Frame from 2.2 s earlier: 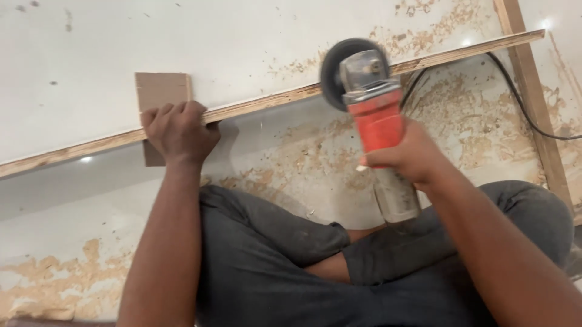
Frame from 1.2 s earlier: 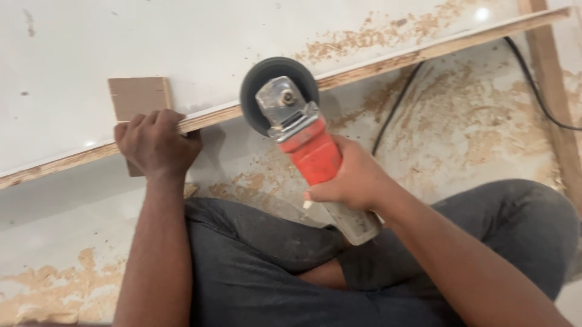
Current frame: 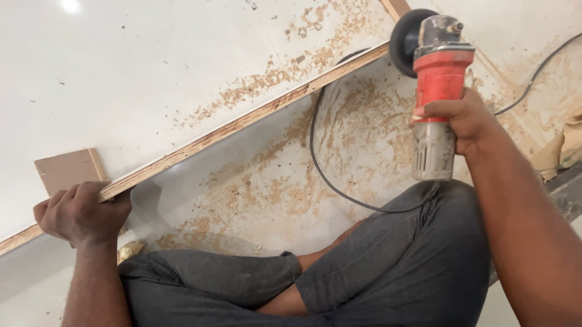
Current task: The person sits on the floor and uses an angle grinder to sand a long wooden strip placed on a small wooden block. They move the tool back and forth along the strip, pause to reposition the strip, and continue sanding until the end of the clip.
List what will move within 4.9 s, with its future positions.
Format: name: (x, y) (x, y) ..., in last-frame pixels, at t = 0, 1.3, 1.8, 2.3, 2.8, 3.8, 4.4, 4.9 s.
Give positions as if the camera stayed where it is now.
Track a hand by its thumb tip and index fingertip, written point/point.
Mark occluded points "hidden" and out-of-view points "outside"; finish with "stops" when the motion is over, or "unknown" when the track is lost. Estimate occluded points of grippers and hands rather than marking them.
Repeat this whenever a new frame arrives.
red and grey angle grinder: (441, 91) (382, 147) (380, 147) (365, 153) (309, 164) (343, 124) (327, 130) (335, 117)
long white-faced plywood strip: (173, 159) (64, 212) (55, 217) (60, 223) (74, 217) (95, 206) stops
left hand: (110, 186)/(104, 198) (53, 227)/(36, 224) (74, 214)/(74, 197) (151, 177)/(138, 168) (162, 173)/(136, 178) (172, 170)/(151, 174) stops
right hand: (422, 110)/(422, 97) (381, 176)/(360, 159) (378, 176)/(360, 156) (364, 185)/(347, 167) (306, 200)/(304, 169) (334, 153)/(336, 133) (316, 158)/(318, 135) (326, 146)/(330, 126)

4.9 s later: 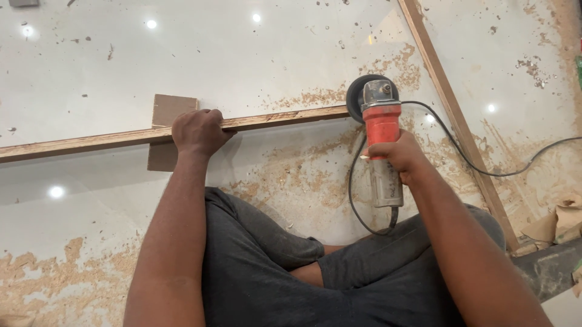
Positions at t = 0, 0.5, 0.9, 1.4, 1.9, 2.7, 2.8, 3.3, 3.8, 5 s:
red and grey angle grinder: (382, 132) (403, 132) (419, 131) (432, 138) (340, 151) (409, 145) (383, 147) (365, 149) (440, 144) (427, 143)
right hand: (368, 151)/(374, 139) (387, 148)/(394, 139) (403, 147)/(410, 137) (417, 150)/(417, 145) (333, 172)/(337, 156) (394, 160)/(396, 153) (372, 168)/(374, 157) (355, 170)/(358, 155) (424, 157)/(424, 150) (416, 156)/(413, 149)

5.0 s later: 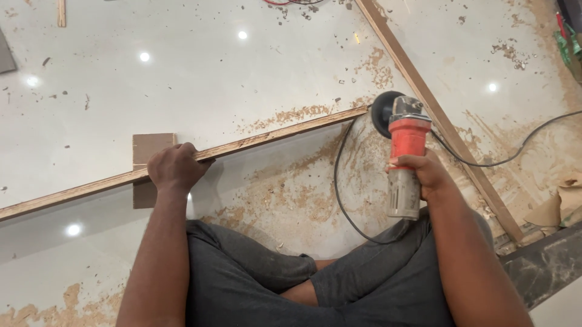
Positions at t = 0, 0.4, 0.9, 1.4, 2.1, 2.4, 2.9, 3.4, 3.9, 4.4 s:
red and grey angle grinder: (407, 145) (335, 160) (324, 159) (425, 135) (405, 146) (409, 144) (409, 147) (417, 128) (485, 154) (576, 294)
long white-faced plywood strip: (144, 174) (138, 175) (136, 173) (139, 172) (158, 190) stops
left hand: (215, 163)/(193, 160) (215, 161)/(192, 160) (212, 157)/(193, 156) (219, 161)/(195, 147) (376, 216)/(373, 181) (398, 225)/(391, 186) (390, 229)/(391, 197) (406, 193)/(399, 175) (441, 185)/(436, 168) (525, 312)/(517, 292)
right hand: (397, 160)/(395, 153) (329, 183)/(331, 165) (317, 180)/(320, 165) (410, 143)/(407, 140) (396, 165)/(387, 149) (400, 164)/(392, 148) (404, 169)/(395, 149) (404, 158)/(403, 143) (477, 299)/(506, 303) outside

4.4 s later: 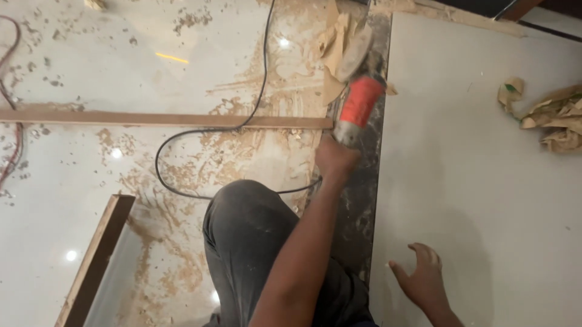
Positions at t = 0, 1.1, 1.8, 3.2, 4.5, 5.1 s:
red and grey angle grinder: (361, 100) (367, 133) (348, 138) hidden hidden (272, 213)
long white-faced plywood strip: (98, 259) (98, 259) (98, 259) outside outside outside
left hand: (352, 152)/(338, 142) (362, 182)/(348, 153) (365, 190)/(338, 150) outside (91, 271)/(102, 261) outside
right hand: (390, 263)/(410, 247) (365, 262)/(378, 243) (371, 247)/(388, 226) (93, 205)/(111, 218) (107, 249)/(121, 238) (135, 230)/(142, 225)

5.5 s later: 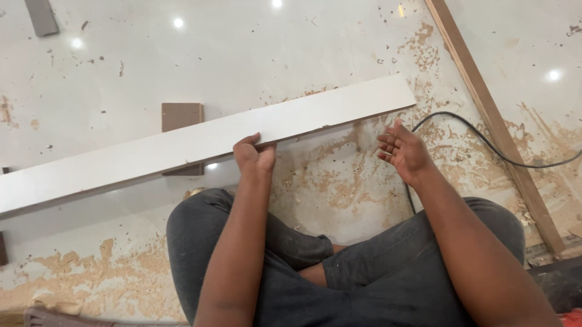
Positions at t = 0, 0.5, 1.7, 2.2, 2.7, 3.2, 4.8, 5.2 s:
long white-faced plywood strip: (195, 145) (191, 164) (159, 192) (81, 196) (91, 187) (66, 221) (397, 114) (293, 151)
left hand: (257, 135)/(253, 125) (275, 157)/(271, 135) (275, 165)/(276, 161) (90, 201)/(121, 187) (163, 172)/(184, 146) (192, 168)/(217, 140) unknown
right hand: (396, 121)/(384, 131) (399, 117)/(387, 113) (377, 127)/(372, 123) unknown

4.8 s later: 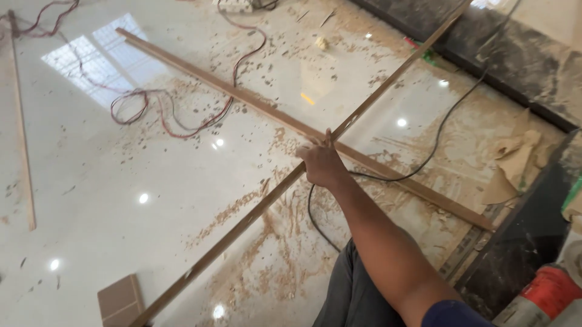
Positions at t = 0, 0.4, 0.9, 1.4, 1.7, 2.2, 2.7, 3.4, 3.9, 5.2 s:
long white-faced plywood strip: (314, 156) (247, 219) (246, 212) (246, 206) (220, 230) (236, 213) (259, 189) (272, 191) (265, 192) (307, 147)
small brown wooden block: (123, 309) (123, 309) (123, 309) (123, 309) (123, 309) (123, 309) (112, 278) (171, 268) stops
right hand: (308, 165)/(298, 160) (283, 207)/(270, 183) unknown

